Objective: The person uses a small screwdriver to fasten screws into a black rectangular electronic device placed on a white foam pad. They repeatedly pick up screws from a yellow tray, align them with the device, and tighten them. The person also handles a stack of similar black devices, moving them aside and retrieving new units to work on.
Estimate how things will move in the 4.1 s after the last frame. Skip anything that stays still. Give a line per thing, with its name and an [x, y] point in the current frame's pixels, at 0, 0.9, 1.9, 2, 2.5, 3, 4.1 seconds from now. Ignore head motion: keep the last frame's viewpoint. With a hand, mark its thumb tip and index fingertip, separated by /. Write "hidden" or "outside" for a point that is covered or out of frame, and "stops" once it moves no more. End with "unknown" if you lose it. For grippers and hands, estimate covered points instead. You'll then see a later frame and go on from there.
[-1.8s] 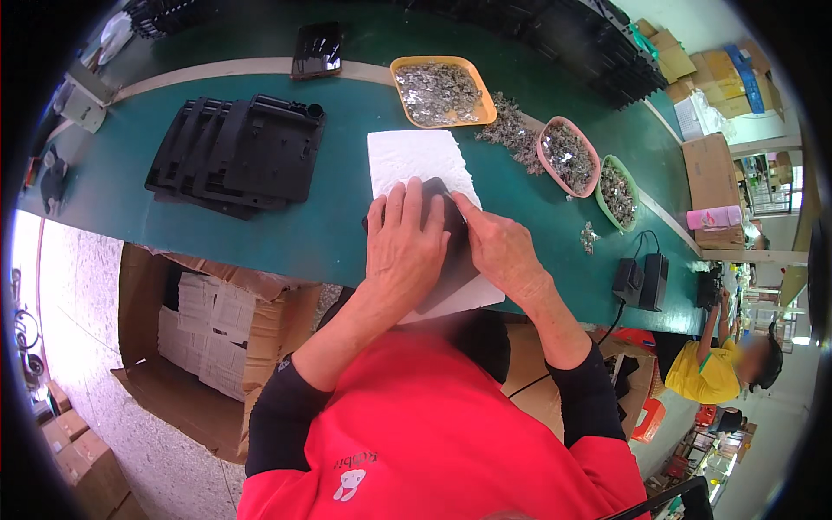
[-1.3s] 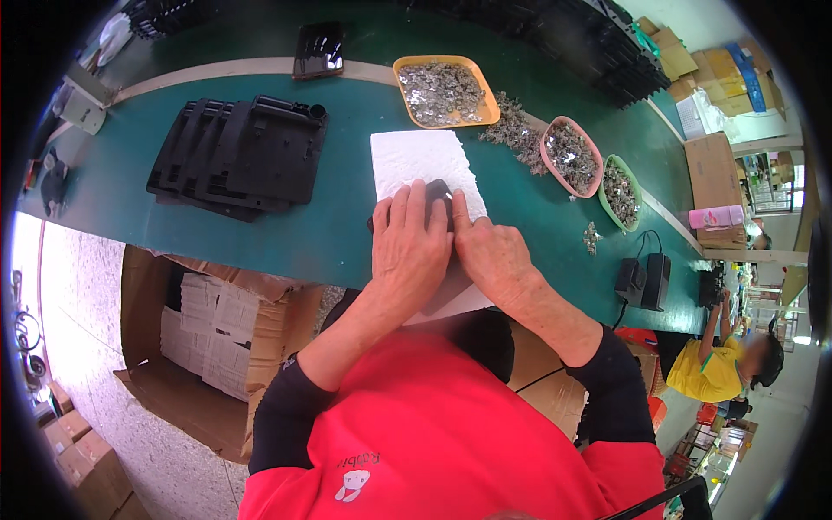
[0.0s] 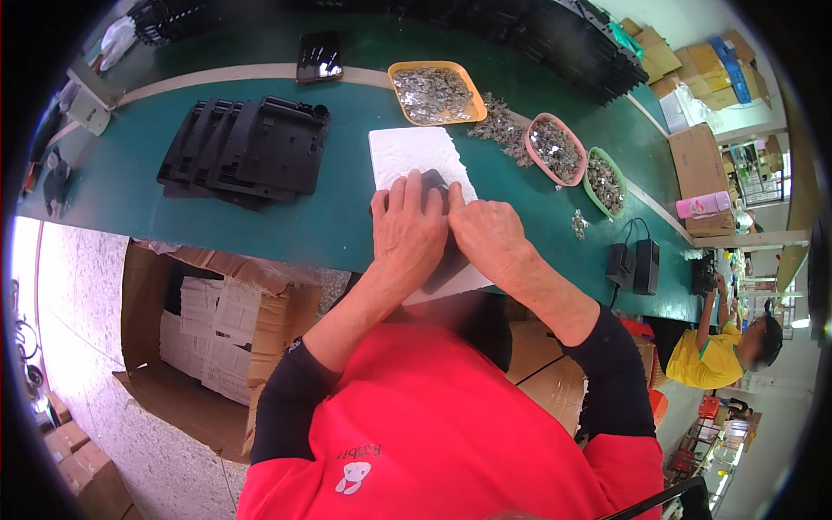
black rectangular plastic device casing: [439, 238] [434, 224] [443, 223] [440, 223] [438, 224] [439, 223] [445, 219]
small yellow-handled screwdriver: [447, 190] [416, 195] [413, 197] [415, 196] stops
left hand: [438, 217]/[431, 197] [408, 209]/[389, 184] [421, 198]/[403, 201] [421, 196]/[401, 200] [415, 205]/[397, 185] [414, 208]/[397, 186] [417, 209]/[399, 194]
right hand: [464, 219]/[459, 189] [435, 225]/[431, 203] [427, 235]/[427, 229] [426, 231]/[426, 226] [446, 230]/[434, 195] [436, 230]/[437, 203] [427, 223]/[432, 196]

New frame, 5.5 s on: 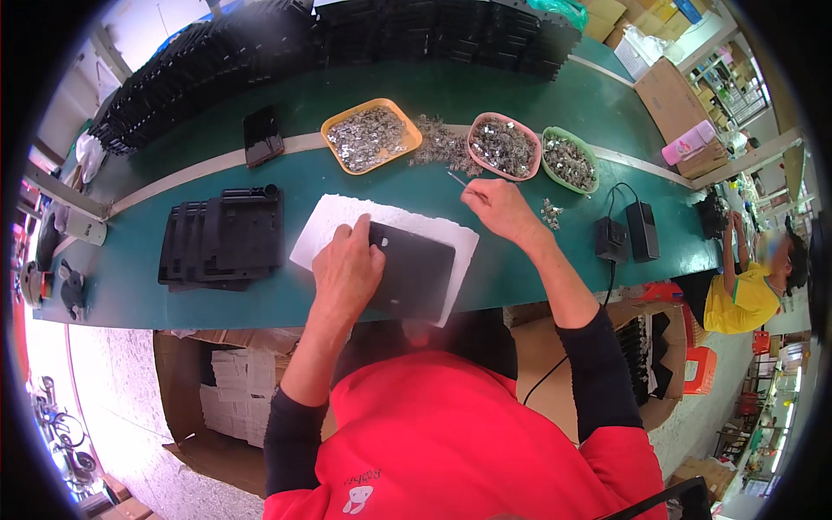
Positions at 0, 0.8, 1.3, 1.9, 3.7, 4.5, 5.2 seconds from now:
black rectangular plastic device casing: [407, 270] [404, 250] [404, 250] [398, 257] [376, 277] [380, 277] [389, 274]
small yellow-handled screwdriver: [468, 187] [457, 179] [449, 173] [443, 199] [408, 227] [416, 223] [400, 215]
left hand: [373, 249]/[367, 219] [430, 206]/[427, 198] [425, 208]/[418, 204] [355, 237]/[359, 230] [355, 229]/[355, 233] [363, 233]/[359, 224] [368, 232]/[369, 220]
right hand: [464, 198]/[468, 200] [463, 161]/[464, 158] [435, 182]/[434, 185] [427, 209]/[429, 204] [391, 227]/[395, 215] [403, 229]/[405, 219] [417, 229]/[403, 222]

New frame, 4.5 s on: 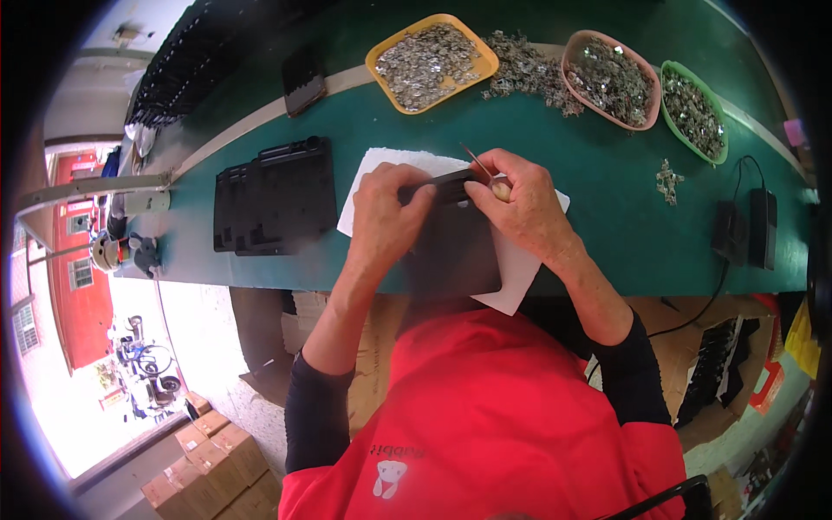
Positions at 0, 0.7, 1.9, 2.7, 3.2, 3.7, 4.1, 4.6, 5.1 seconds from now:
black rectangular plastic device casing: [451, 237] [456, 237] [458, 238] [455, 235] [446, 241] [454, 244] [453, 239] [418, 281] [418, 281]
small yellow-handled screwdriver: [491, 179] [471, 168] [460, 174] [467, 160] hidden hidden hidden hidden hidden
left hand: [426, 188]/[422, 175] [433, 185]/[435, 169] [432, 194]/[436, 176] [421, 160]/[427, 151] [459, 102]/[453, 98] [473, 84]/[472, 81] [467, 75]/[460, 72] [485, 164]/[480, 156] [472, 178]/[469, 169]
right hand: [473, 188]/[478, 172] [492, 189]/[475, 177] [488, 193]/[474, 184] [472, 186]/[472, 167] [473, 186]/[474, 168] [485, 170]/[483, 150] [502, 145]/[501, 133] [498, 136]/[489, 134] [486, 152]/[489, 159]

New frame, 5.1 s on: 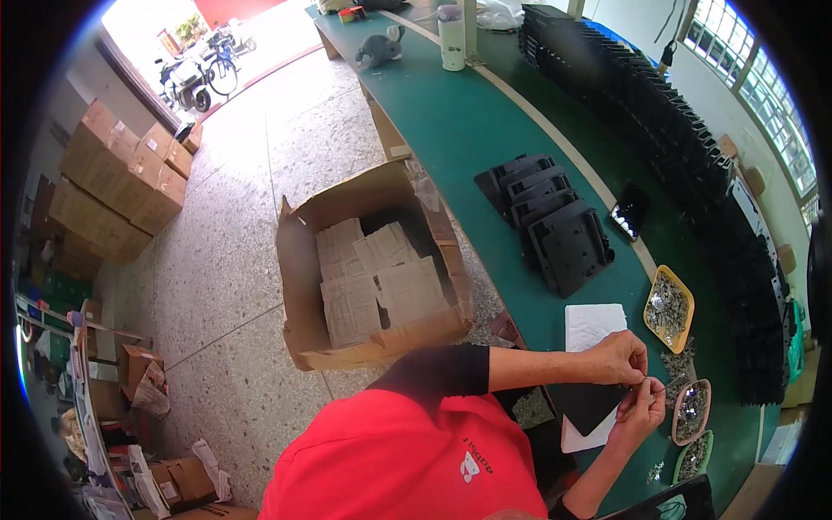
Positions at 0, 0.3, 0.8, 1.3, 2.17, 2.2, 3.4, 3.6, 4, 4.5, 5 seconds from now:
black rectangular plastic device casing: [588, 394] [588, 394] [597, 385] [605, 391] [585, 389] [586, 389] [591, 396] [595, 397] [586, 392] stops
small yellow-handled screwdriver: hidden hidden [631, 373] [631, 383] [627, 383] [627, 382] [625, 392] [629, 385] [602, 372] stops
left hand: [637, 381]/[636, 375] [629, 373]/[621, 370] [585, 332]/[580, 333] [586, 338]/[581, 337] [578, 341]/[574, 336] [579, 342]/[575, 337] [573, 360]/[591, 351] stops
right hand: [649, 379]/[643, 382] [631, 374]/[630, 375] [624, 374]/[628, 372] [626, 377]/[629, 379] [624, 381]/[626, 384] [624, 381]/[626, 385] [620, 390]/[625, 393] [623, 397]/[628, 393] [601, 388]/[601, 386] [602, 382]/[601, 385] [606, 388]/[605, 379]

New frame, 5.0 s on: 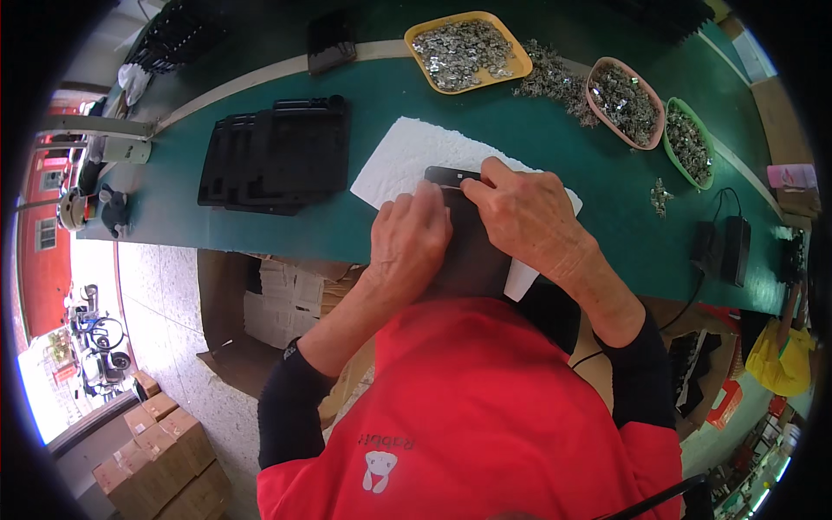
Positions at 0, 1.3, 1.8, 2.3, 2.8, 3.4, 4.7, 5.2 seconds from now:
black rectangular plastic device casing: [465, 234] [467, 238] [470, 225] [440, 203] [438, 193] stops
small yellow-handled screwdriver: [462, 190] hidden [499, 166] [540, 167] [540, 179] [497, 223] [552, 207] [539, 208]
left hand: [434, 215]/[435, 186] [445, 206]/[436, 176] [438, 189]/[431, 171] [410, 149]/[402, 147] [462, 248]/[478, 231] [470, 231]/[474, 211] [490, 240]/[488, 203] [490, 236]/[491, 203]
right hand: [487, 198]/[476, 192] [458, 214]/[458, 212] [507, 173]/[502, 167] [534, 169]/[524, 174] [530, 184]/[527, 182] [505, 223]/[510, 222] [545, 199]/[540, 193] [514, 213]/[512, 195]

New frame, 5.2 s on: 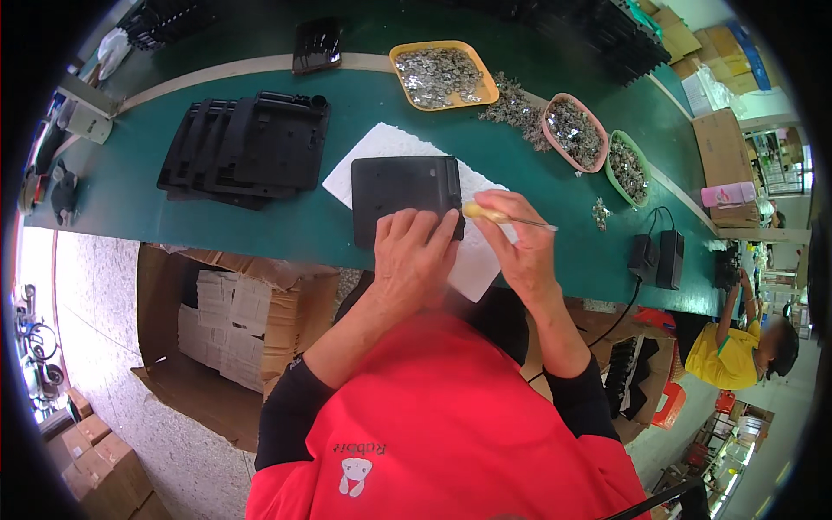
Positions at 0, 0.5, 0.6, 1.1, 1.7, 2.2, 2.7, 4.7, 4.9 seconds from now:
black rectangular plastic device casing: [406, 200] [404, 204] [405, 202] [401, 204] [405, 199] [409, 152] [518, 150] hidden hidden
small yellow-handled screwdriver: [501, 216] [480, 176] [479, 164] [457, 155] [505, 185] [511, 170] [565, 197] [537, 198] [507, 219]
left hand: [449, 245]/[454, 211] [453, 242]/[454, 211] [455, 241]/[455, 202] [458, 240]/[454, 199] [464, 230]/[459, 194] [403, 171]/[399, 152] [441, 108]/[464, 102] [371, 157]/[368, 140] [270, 156]/[255, 135]
right hand: [477, 220]/[477, 204] [457, 182]/[462, 178] [462, 165]/[464, 169] [441, 156]/[450, 155] [489, 181]/[487, 181] [490, 180]/[481, 181] [550, 186]/[561, 203] [519, 200]/[516, 205] [498, 224]/[498, 221]

